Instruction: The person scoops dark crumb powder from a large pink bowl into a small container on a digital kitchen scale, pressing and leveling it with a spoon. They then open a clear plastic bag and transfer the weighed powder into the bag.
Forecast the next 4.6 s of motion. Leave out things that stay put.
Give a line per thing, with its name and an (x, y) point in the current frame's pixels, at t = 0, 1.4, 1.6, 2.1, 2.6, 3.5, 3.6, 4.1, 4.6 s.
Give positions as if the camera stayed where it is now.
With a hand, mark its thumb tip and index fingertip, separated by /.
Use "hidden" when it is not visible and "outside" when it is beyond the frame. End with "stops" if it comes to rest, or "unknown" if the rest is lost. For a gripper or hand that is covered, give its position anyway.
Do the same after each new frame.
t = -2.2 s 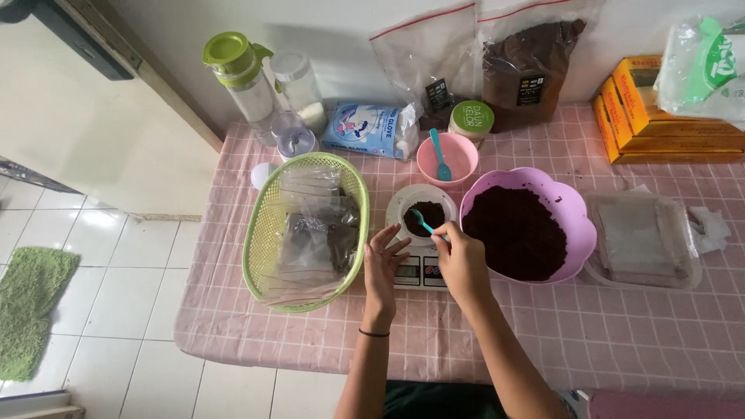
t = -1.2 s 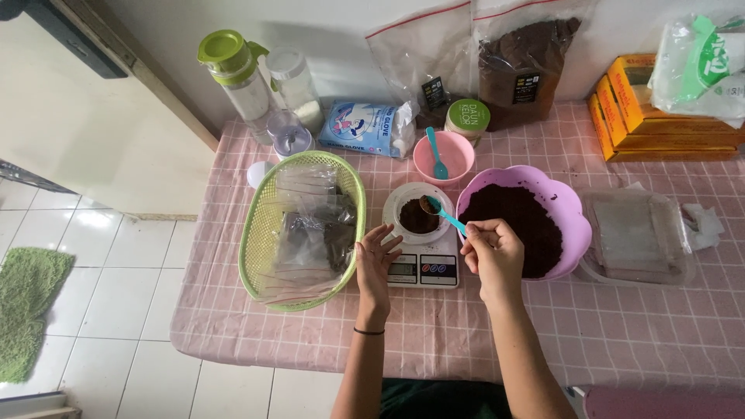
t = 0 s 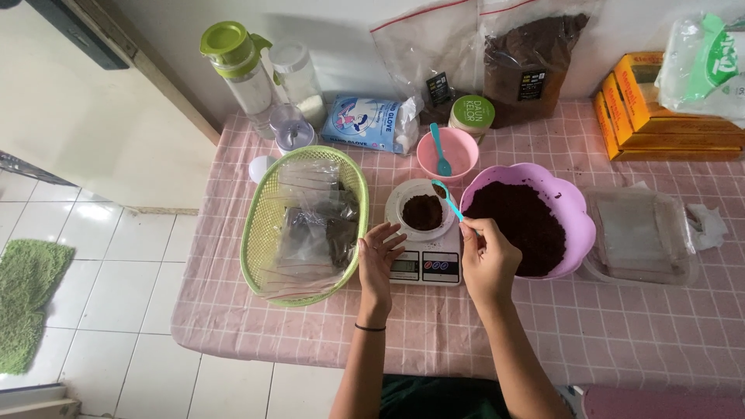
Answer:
teal plastic spoon: (452, 204) (523, 217) (532, 216) (523, 222) stops
small clear plastic bag: hidden hidden hidden hidden (639, 239) (647, 224) (643, 218) (501, 288) (485, 279)
left hand: (356, 240)/(387, 224) (400, 240)/(433, 227) (410, 242)/(442, 231) (455, 247)/(482, 240) (502, 258)/(522, 252) (503, 259)/(521, 252) (506, 260)/(519, 250) (489, 257)/(491, 236) (484, 269)/(475, 244)
right hand: (466, 224)/(465, 226) (535, 230)/(542, 232) (539, 227)/(545, 229) (517, 228)/(545, 200) (590, 259)/(617, 250) (667, 238)/(671, 240) (663, 240)/(667, 241) (518, 260)/(525, 263) (497, 252)/(498, 261)

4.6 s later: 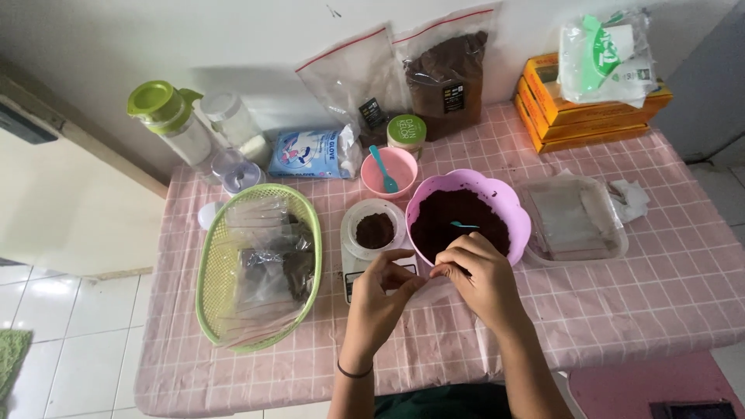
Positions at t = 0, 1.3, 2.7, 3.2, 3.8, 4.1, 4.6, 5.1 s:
small clear plastic bag: (428, 289) (426, 273) (431, 266) (427, 261) (427, 266) (426, 276) (429, 270) (421, 270)
left hand: (424, 279)/(415, 256) (407, 273)/(392, 255) (418, 284)/(427, 267) (413, 267)/(406, 260) (406, 278)/(411, 271) (402, 275)/(402, 291) (417, 282)/(416, 273) (400, 288)/(405, 274)
right hand: (435, 260)/(437, 269) (447, 274)/(453, 285) (431, 271)/(442, 258) (448, 287)/(456, 301) (435, 274)/(433, 263) (450, 277)/(445, 285) (433, 273)/(439, 263) (420, 278)/(429, 262)

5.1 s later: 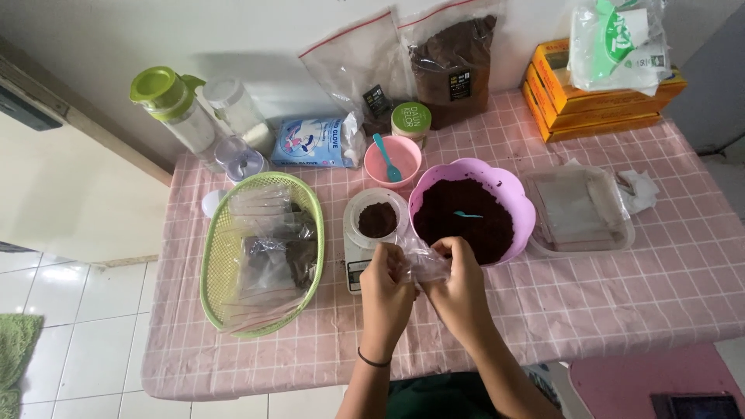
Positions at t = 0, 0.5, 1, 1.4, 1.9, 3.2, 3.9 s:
teal plastic spoon: (468, 215) (468, 215) (468, 215) (468, 215) (468, 215) (486, 210) (397, 203)
small clear plastic bag: (423, 261) (423, 274) (441, 276) (426, 265) (427, 269) (372, 261) (328, 234)
left hand: (401, 279)/(407, 265) (392, 277)/(392, 281) (420, 285)/(432, 293) (427, 266)/(425, 257) (409, 280)/(429, 248) (355, 272)/(364, 249) (319, 240)/(323, 220)
right hand: (422, 270)/(431, 253) (450, 282)/(466, 270) (458, 274)/(473, 267) (441, 272)/(444, 265) (446, 261)/(430, 250) (504, 217)/(497, 216) (418, 209)/(415, 202)

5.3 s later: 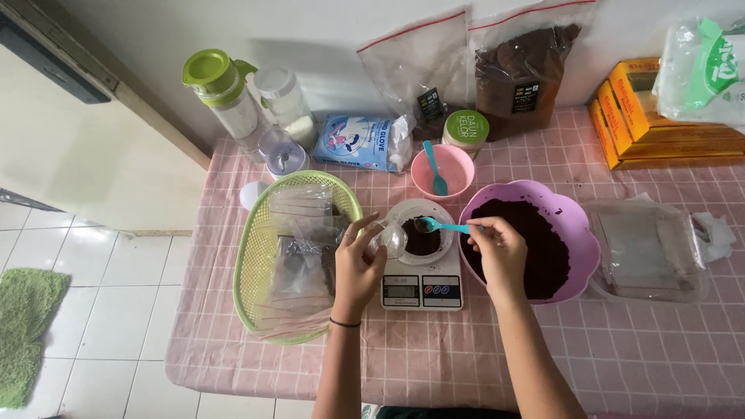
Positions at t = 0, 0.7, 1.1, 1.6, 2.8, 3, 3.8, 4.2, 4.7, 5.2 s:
teal plastic spoon: (451, 227) (435, 235) (424, 240) (417, 243) (410, 242) (412, 243) (444, 233) (444, 242) (453, 235) (430, 250)
left hand: (379, 250)/(384, 230) (386, 250)/(385, 227) (387, 250)/(386, 227) (387, 250)/(386, 227) (365, 247)/(377, 242) (366, 245)/(375, 245) (376, 249)/(384, 254) stops
right hand: (469, 228)/(468, 221) (464, 237)/(463, 230) (448, 239)/(448, 234) (436, 245)/(434, 241) (433, 250)/(427, 247) (438, 250)/(433, 247) (457, 240)/(454, 238) (459, 249)/(457, 244) (480, 244)/(478, 239) (456, 259)/(453, 253)

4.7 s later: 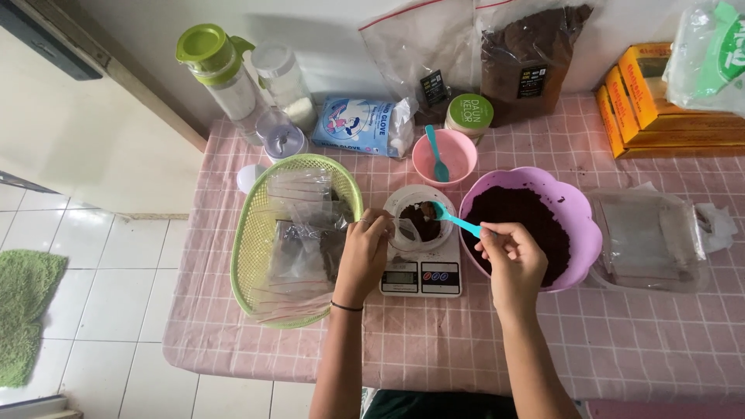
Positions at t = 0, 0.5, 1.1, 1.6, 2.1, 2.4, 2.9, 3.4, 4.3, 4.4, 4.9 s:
teal plastic spoon: (456, 221) (433, 236) (451, 220) (443, 232) (448, 231) (454, 225) (428, 239) (435, 234) (457, 233) stops
small clear plastic bag: (404, 234) (404, 234) (403, 235) (403, 238) (404, 238) (405, 238) (403, 239) (400, 238) (413, 233) (421, 234) (419, 253)
right hand: (484, 231)/(482, 226) (459, 245)/(456, 239) (479, 233)/(478, 230) (458, 240)/(456, 236) (471, 238)/(469, 234) (481, 237)/(479, 232) (454, 247)/(446, 250) (467, 244)/(458, 247) (463, 236)/(479, 213) (443, 250)/(450, 222) (434, 267)/(444, 242)

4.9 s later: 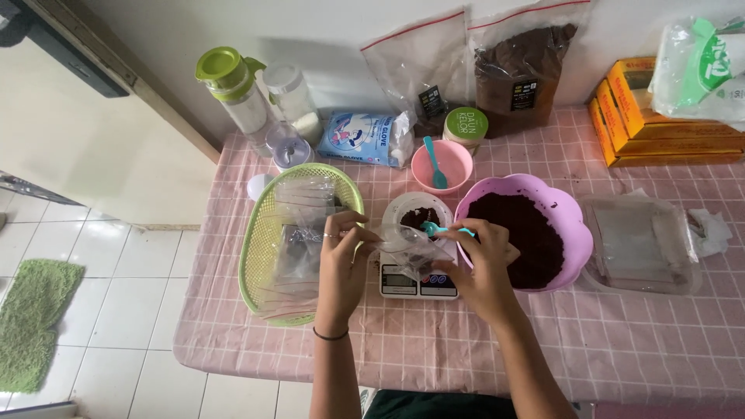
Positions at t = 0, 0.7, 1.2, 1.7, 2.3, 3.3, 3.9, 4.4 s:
small clear plastic bag: (413, 250) (435, 244) (425, 234) (403, 251) (414, 276) (428, 283) (409, 269) (382, 247)
left hand: (375, 238)/(377, 244) (398, 265)/(385, 228) (433, 275)/(387, 221) (430, 277)/(402, 226) (433, 277)/(413, 249) (448, 295)/(440, 247) (421, 271)/(406, 247) (399, 253)/(380, 227)
right hand: (427, 264)/(437, 241) (462, 229)/(469, 230) (444, 243)/(447, 247) (404, 278)/(410, 280) (424, 270)/(434, 280) (432, 263)/(438, 254) (427, 263)/(423, 263) (454, 233)/(459, 228)

